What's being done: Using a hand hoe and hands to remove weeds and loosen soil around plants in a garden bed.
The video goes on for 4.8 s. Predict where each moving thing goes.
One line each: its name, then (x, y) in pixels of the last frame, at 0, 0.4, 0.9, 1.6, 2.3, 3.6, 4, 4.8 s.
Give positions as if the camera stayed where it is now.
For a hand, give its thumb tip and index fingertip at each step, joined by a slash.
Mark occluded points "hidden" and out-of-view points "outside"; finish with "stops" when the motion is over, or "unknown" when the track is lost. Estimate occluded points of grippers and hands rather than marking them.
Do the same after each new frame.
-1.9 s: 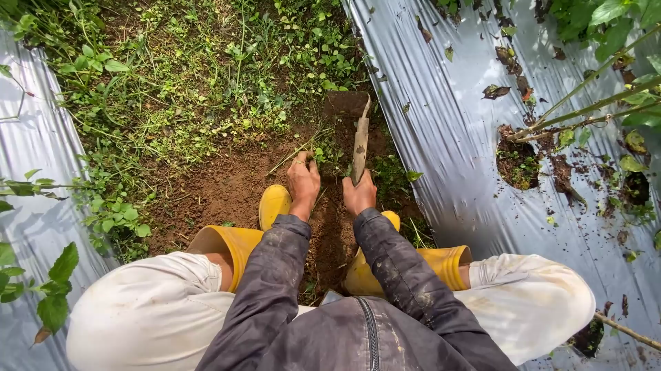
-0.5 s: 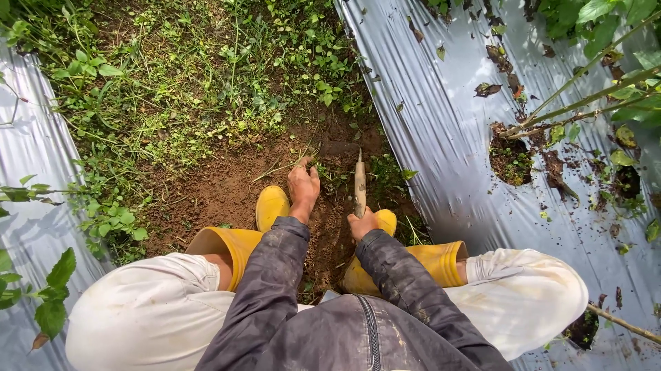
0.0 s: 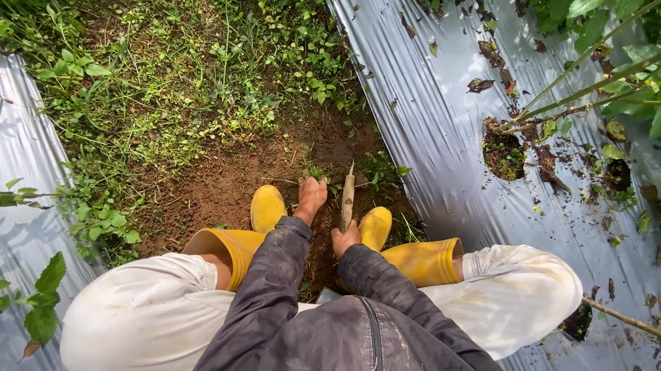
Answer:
hand hoe with wooden handle: (349, 185) (327, 176) (330, 156) (347, 193) (305, 182) (320, 142) (318, 145) (312, 131)
bunch of green weeds: (316, 173) (298, 157) (272, 184) (315, 186) (267, 181) (233, 188) stops
left hand: (322, 179)/(319, 183) (302, 173)/(285, 164) (280, 192)/(278, 173) (307, 189)/(310, 177) (267, 182)/(272, 169) (258, 193)/(259, 183) stops
right hand: (334, 229)/(345, 223) (310, 219)/(317, 214) (317, 200)/(335, 189) (326, 233)/(328, 231) (297, 227)/(313, 217) (304, 183)/(310, 184) (302, 187)/(309, 185) (300, 177)/(309, 176)

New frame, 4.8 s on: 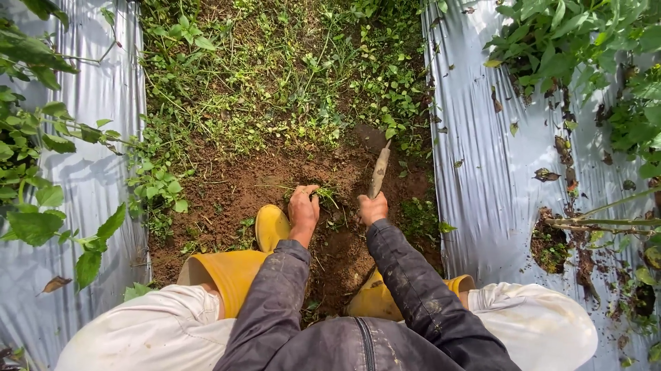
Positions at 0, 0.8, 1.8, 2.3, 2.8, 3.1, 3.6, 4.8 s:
hand hoe with wooden handle: (383, 159) (373, 148) (340, 168) (382, 160) (379, 186) (367, 196) (356, 217) (374, 203)
bunch of green weeds: (324, 193) (322, 195) (323, 193) (323, 197) (322, 197) (322, 194) (336, 203) (341, 208)
left hand: (315, 197)/(318, 189) (314, 199)/(317, 190) (313, 196)/(319, 188) (313, 200)/(318, 191) (319, 206)/(304, 181) (327, 200)/(303, 184) (334, 209)/(325, 189) (332, 196)/(316, 187)
right hand: (357, 197)/(364, 199) (358, 187)/(362, 188) (338, 214)/(344, 206) (357, 196)/(367, 194) (356, 223)/(369, 219) (349, 233)/(361, 228) (338, 258)/(359, 250) (354, 242)/(371, 235)

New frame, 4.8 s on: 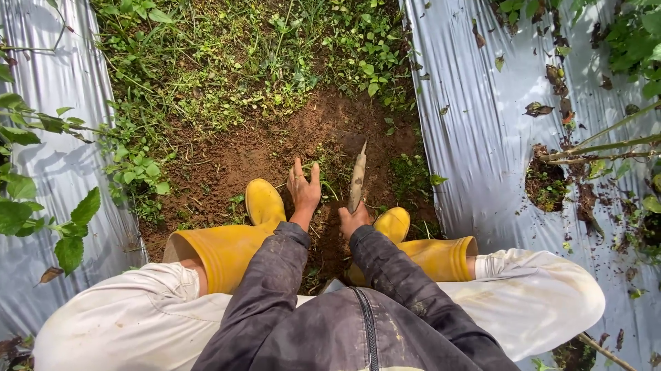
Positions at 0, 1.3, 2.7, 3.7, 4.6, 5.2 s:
hand hoe with wooden handle: (359, 167) (334, 188) (250, 156) (325, 98) (313, 101) (312, 118)
bunch of green weeds: (324, 175) (301, 180) (163, 234) stops
left hand: (315, 163)/(297, 156) (303, 174)/(292, 170) (188, 166)/(192, 172) (263, 113)/(263, 112) (264, 130)/(264, 129) (271, 133)/(267, 120)
right hand: (343, 208)/(360, 200) (316, 232)/(328, 223) (256, 213)/(276, 188) (311, 147)/(320, 144) (309, 146)/(322, 142) (306, 167)/(310, 165)

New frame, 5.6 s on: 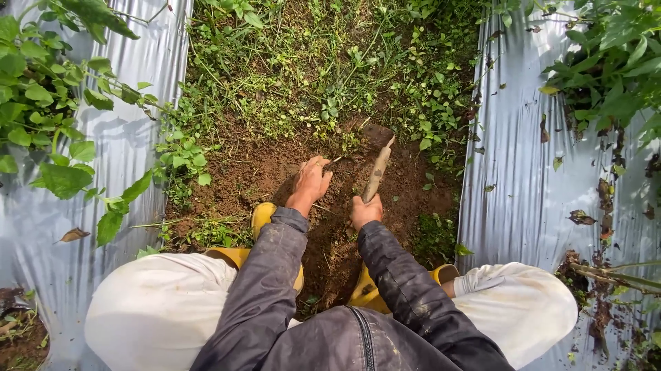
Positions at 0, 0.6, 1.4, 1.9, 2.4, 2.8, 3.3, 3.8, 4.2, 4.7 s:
hand hoe with wooden handle: (382, 160) (365, 168) (386, 150) (395, 140) (358, 130) (379, 125) (368, 128) (348, 157) (362, 165) (367, 163)
left hand: (328, 173)/(329, 163) (325, 175)/(325, 164) (317, 173)/(315, 162) (321, 182)/(319, 174) (320, 187)/(319, 178) (320, 188)/(320, 180) (324, 180)/(321, 186) (318, 164)/(312, 149) (328, 182)/(323, 160) (325, 185)/(321, 176)
right hand: (351, 197)/(371, 195) (358, 211)/(364, 209) (367, 190)/(372, 189) (367, 166)/(373, 166) (350, 174)/(353, 174) (354, 164)/(360, 162) (351, 170)/(355, 169) (339, 204)/(346, 199) (341, 208)/(355, 201) (343, 204)/(357, 198)

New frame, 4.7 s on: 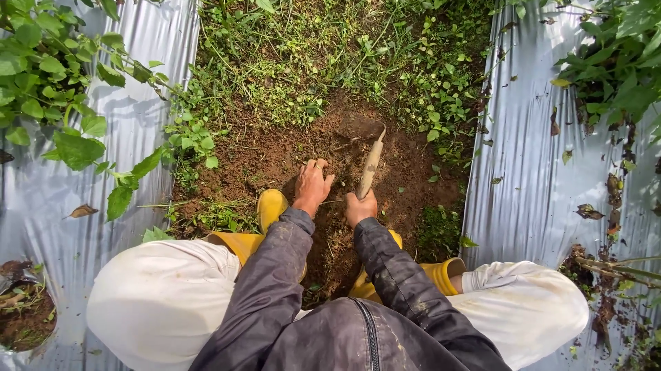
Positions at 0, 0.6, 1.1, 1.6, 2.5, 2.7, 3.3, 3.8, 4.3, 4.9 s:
hand hoe with wooden handle: (374, 155) (364, 141) (349, 176) (394, 159) (347, 196) (347, 192) (287, 170) (256, 174) (353, 159) (386, 125)
left hand: (330, 176)/(327, 166) (327, 183)/(314, 164) (324, 187)/(307, 157) (329, 190)/(328, 169) (326, 192)/(317, 165) (324, 189)/(318, 166) (263, 175)/(245, 151) (230, 189)/(204, 164) (317, 159)/(319, 159) (330, 80)/(328, 78)
right hand: (348, 195)/(362, 189) (355, 185)/(360, 182) (341, 223)/(356, 211) (364, 193)/(379, 190) (327, 236)/(343, 228) (329, 233)/(339, 229) (283, 225)/(289, 220) (276, 230)/(287, 218) (325, 211)/(353, 200) (354, 160)/(363, 163)

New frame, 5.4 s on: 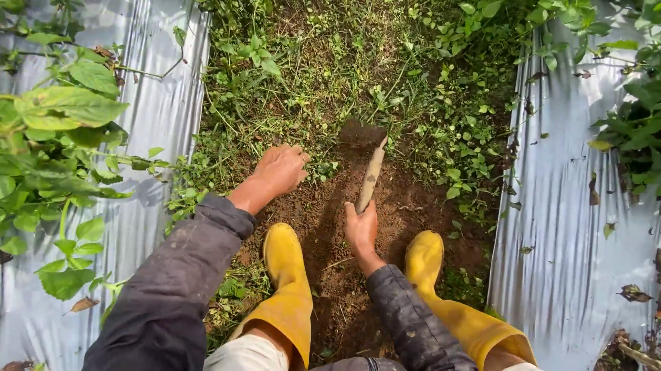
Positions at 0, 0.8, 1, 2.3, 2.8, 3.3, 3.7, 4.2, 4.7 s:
hand hoe with wooden handle: (376, 162) (368, 150) (336, 151) (341, 150) (372, 139) (356, 149) (342, 170) (345, 148) (354, 141)
left hand: (300, 159)/(301, 165) (295, 179)/(298, 180) (290, 181)/(292, 178) unknown
right hand: (347, 206)/(355, 206) (339, 197)/(347, 188) (324, 202)/(332, 192) (325, 196)/(333, 185) (350, 183)/(355, 179) (334, 201)/(358, 191) (328, 220)/(339, 213) (335, 198)/(350, 188) (349, 191)/(359, 183)

